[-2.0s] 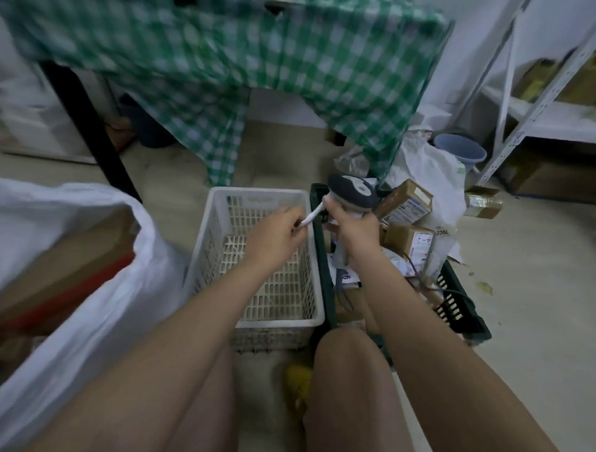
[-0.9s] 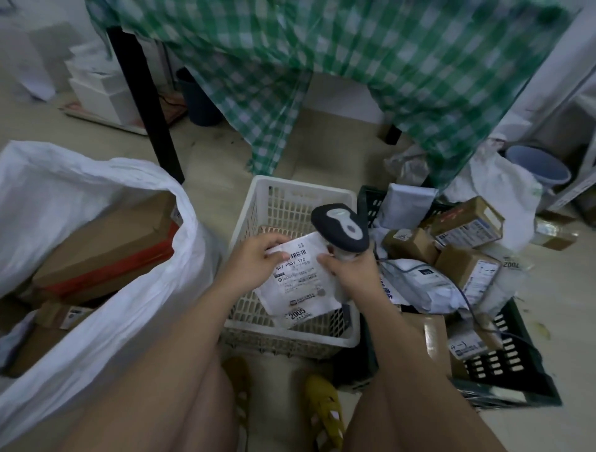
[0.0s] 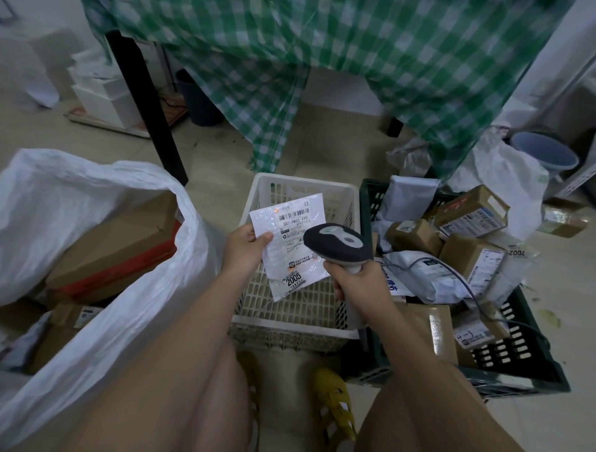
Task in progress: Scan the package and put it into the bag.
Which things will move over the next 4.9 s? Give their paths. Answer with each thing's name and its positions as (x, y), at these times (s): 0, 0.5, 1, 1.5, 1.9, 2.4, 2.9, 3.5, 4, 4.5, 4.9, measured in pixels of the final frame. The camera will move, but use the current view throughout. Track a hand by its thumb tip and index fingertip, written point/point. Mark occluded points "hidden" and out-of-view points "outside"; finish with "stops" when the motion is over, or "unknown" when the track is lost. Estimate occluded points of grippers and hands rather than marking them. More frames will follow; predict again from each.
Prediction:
black and gray barcode scanner: (338, 245) (342, 246) (345, 246) (388, 224) (298, 172) (303, 196) (368, 213) (533, 301) (506, 281) (495, 287) (484, 286)
flat white mailer marked 2005: (292, 244) (294, 245) (296, 246) (296, 221) (52, 185) (70, 286) hidden hidden hidden hidden hidden
red-taped cardboard box marked 1-2: hidden hidden hidden hidden hidden hidden hidden (410, 336) (400, 329) stops
left hand: (271, 234)/(272, 226) (271, 233)/(271, 224) (272, 234)/(272, 225) (263, 218)/(260, 206) outside (60, 280)/(68, 261) (97, 231)/(112, 219) (414, 285)/(412, 285) (412, 347)/(414, 317) (409, 347)/(404, 310) (413, 343)/(409, 309)
right hand: (326, 262)/(334, 279) (333, 270)/(344, 280) (337, 268)/(345, 281) (361, 237)/(366, 250) (274, 199)/(280, 203) (286, 218)/(289, 233) (348, 231)/(352, 251) (506, 314)/(514, 317) (484, 292)/(494, 299) (475, 297)/(485, 298) (464, 296)/(474, 296)

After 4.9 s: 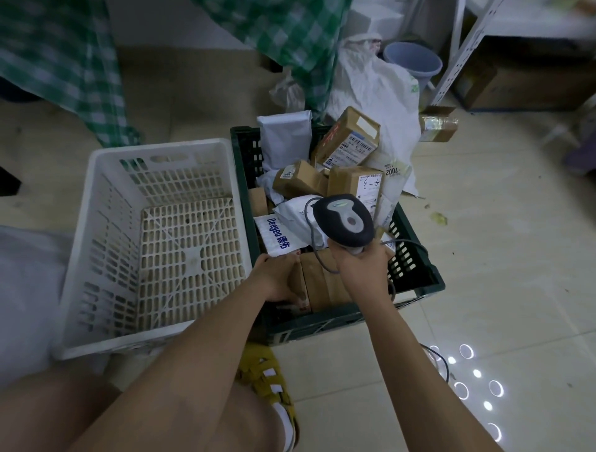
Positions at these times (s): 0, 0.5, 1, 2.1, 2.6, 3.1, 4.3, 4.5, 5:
black and gray barcode scanner: (345, 222) (355, 218) (357, 217) (299, 208) (292, 227) (310, 223) (231, 234) (226, 256) (230, 286)
red-taped cardboard box marked 1-2: (292, 283) (301, 267) (276, 254) (224, 259) (240, 254) (238, 250) (184, 289) (183, 289) (180, 295)
left hand: (306, 296)/(300, 261) (314, 251)/(287, 234) (283, 227)/(244, 207) (200, 289)/(240, 258) (235, 294)/(228, 237) (220, 271)/(176, 223) (145, 262)/(144, 235) (144, 262)/(144, 233) (142, 268)/(143, 239)
right hand: (328, 239)/(337, 236) (339, 235)/(344, 237) (337, 233)/(343, 236) (271, 223)/(302, 213) (266, 246)/(284, 242) (289, 239)/(305, 230) (226, 261)/(233, 253) (224, 283)/(232, 280) (226, 319)/(241, 305)

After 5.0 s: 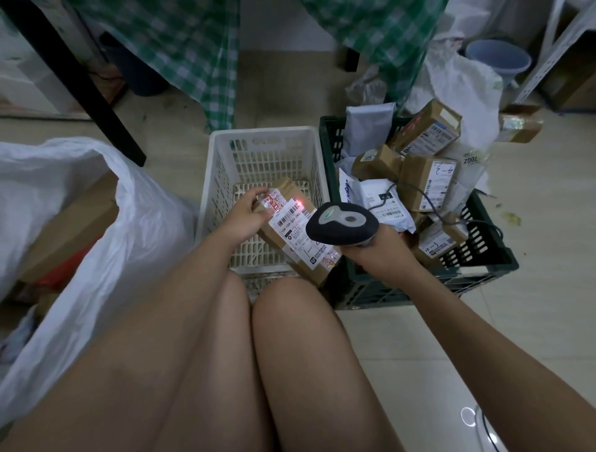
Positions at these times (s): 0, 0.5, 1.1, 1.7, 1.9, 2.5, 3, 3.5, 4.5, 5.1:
black and gray barcode scanner: (342, 225) (346, 223) (338, 131) (57, 109) (45, 143) (110, 135) (156, 128) (199, 129) (437, 163) (429, 167)
red-taped cardboard box marked 1-2: (298, 231) (297, 231) (271, 166) outside outside (74, 264) (132, 241) (119, 250) stops
white plastic pouch marked 010: (386, 205) (386, 205) (386, 205) (386, 205) (386, 205) (386, 205) (386, 205) (386, 205) (382, 205) (373, 204)
large white woven sack: (84, 256) (84, 256) (84, 256) (84, 256) (93, 285) (84, 276) (95, 276) (109, 268) stops
left hand: (271, 210)/(270, 190) (271, 210)/(270, 189) (234, 162)/(217, 125) outside outside (80, 274)/(26, 244) (111, 243)/(98, 210) (85, 190)/(91, 173) (390, 216)/(375, 203) (366, 176)/(369, 174)
right hand: (339, 246)/(346, 242) (345, 245)/(354, 248) (315, 159)/(328, 155) (16, 147)/(83, 122) (31, 184)/(72, 157) (124, 172)/(130, 167) (171, 161)/(174, 160) (203, 157)/(219, 162) (429, 178)/(435, 185) (420, 181)/(421, 186)

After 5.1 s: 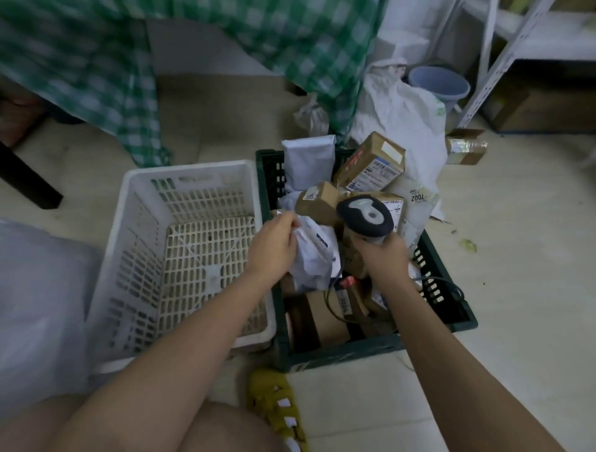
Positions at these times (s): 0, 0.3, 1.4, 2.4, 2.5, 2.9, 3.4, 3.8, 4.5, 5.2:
black and gray barcode scanner: (366, 217) (307, 199) (223, 201) (218, 275) (218, 275) (194, 246) outside outside outside (376, 206)
white plastic pouch marked 010: (314, 252) (270, 260) (206, 256) (206, 266) (208, 266) (197, 250) outside outside outside outside
left hand: (294, 229)/(298, 227) (239, 227)/(251, 211) (112, 241)/(113, 249) (118, 253)/(124, 255) (118, 253)/(124, 254) (56, 240)/(61, 250) unknown
right hand: (357, 234)/(359, 240) (287, 241)/(296, 224) (199, 230)/(217, 224) (214, 303)/(234, 311) (214, 303)/(234, 312) (175, 276)/(185, 276) outside outside outside (359, 230)/(364, 237)

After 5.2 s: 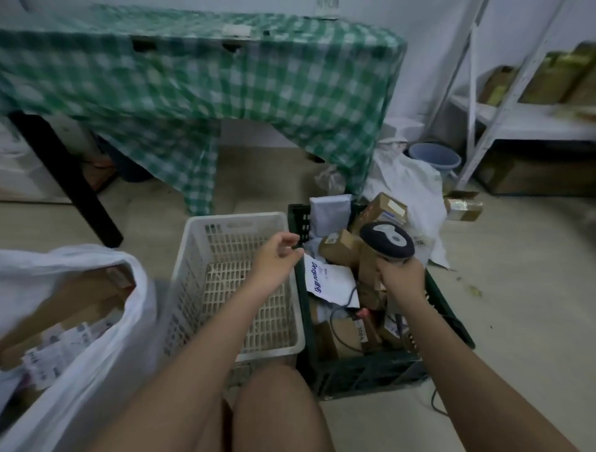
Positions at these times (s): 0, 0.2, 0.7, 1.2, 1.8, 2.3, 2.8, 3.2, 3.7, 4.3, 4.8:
black and gray barcode scanner: (387, 240) (415, 245) (419, 245) (405, 236) (337, 212) (315, 203) (323, 206) (310, 205) (285, 216) (283, 243) (286, 241)
small cardboard box marked 4-3: (371, 272) (371, 272) (387, 263) (349, 233) (277, 238) (245, 237) (256, 232) (264, 250) (225, 233) stops
left hand: (302, 247)/(300, 237) (352, 249)/(344, 242) (399, 249)/(379, 232) (336, 223)/(320, 218) (247, 216)/(240, 221) (236, 258)/(207, 235) (250, 240)/(218, 236) (249, 268)/(233, 249) (232, 244)/(210, 235) (231, 249)/(200, 235) (231, 249)/(201, 235)
right hand: (376, 257)/(380, 261) (402, 255)/(404, 258) (407, 250)/(408, 256) (388, 237)/(402, 236) (316, 226)/(324, 219) (285, 223)/(302, 210) (282, 220)/(300, 211) (282, 227)/(293, 215) (277, 235)/(284, 243) (274, 267)/(285, 268) (279, 268)/(293, 274)

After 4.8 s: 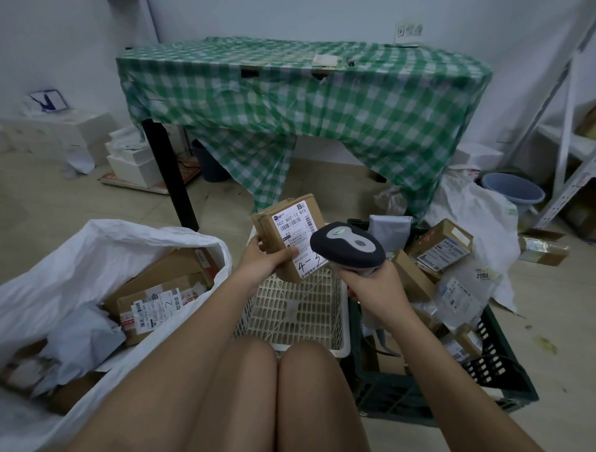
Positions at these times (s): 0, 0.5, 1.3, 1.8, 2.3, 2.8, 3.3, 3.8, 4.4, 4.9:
black and gray barcode scanner: (347, 247) (255, 206) (189, 184) (191, 186) (194, 184) (208, 115) (218, 151) (236, 184) (243, 200) (192, 102)
small cardboard box marked 4-3: (292, 237) (115, 214) (114, 271) (120, 268) (151, 339) stops
large white woven sack: (107, 322) (107, 322) (100, 323) (93, 323) (96, 331) (131, 270) (169, 275) (177, 290) (182, 306) (164, 247)
left hand: (296, 248)/(271, 233) (128, 233)/(114, 224) (121, 292)/(92, 252) (118, 281)/(107, 250) (109, 239)/(90, 214) (92, 146)/(97, 151) (123, 177)/(105, 150) (119, 197)/(104, 168) (109, 278)/(72, 264) (14, 126)/(29, 126)
right hand: (339, 270)/(350, 278) (241, 226)/(248, 231) (191, 207)/(195, 197) (186, 206)/(197, 195) (197, 209)/(196, 201) (211, 132)/(210, 124) (203, 168)/(223, 160) (224, 208)/(242, 193) (245, 221)/(253, 209) (203, 124)/(205, 111)

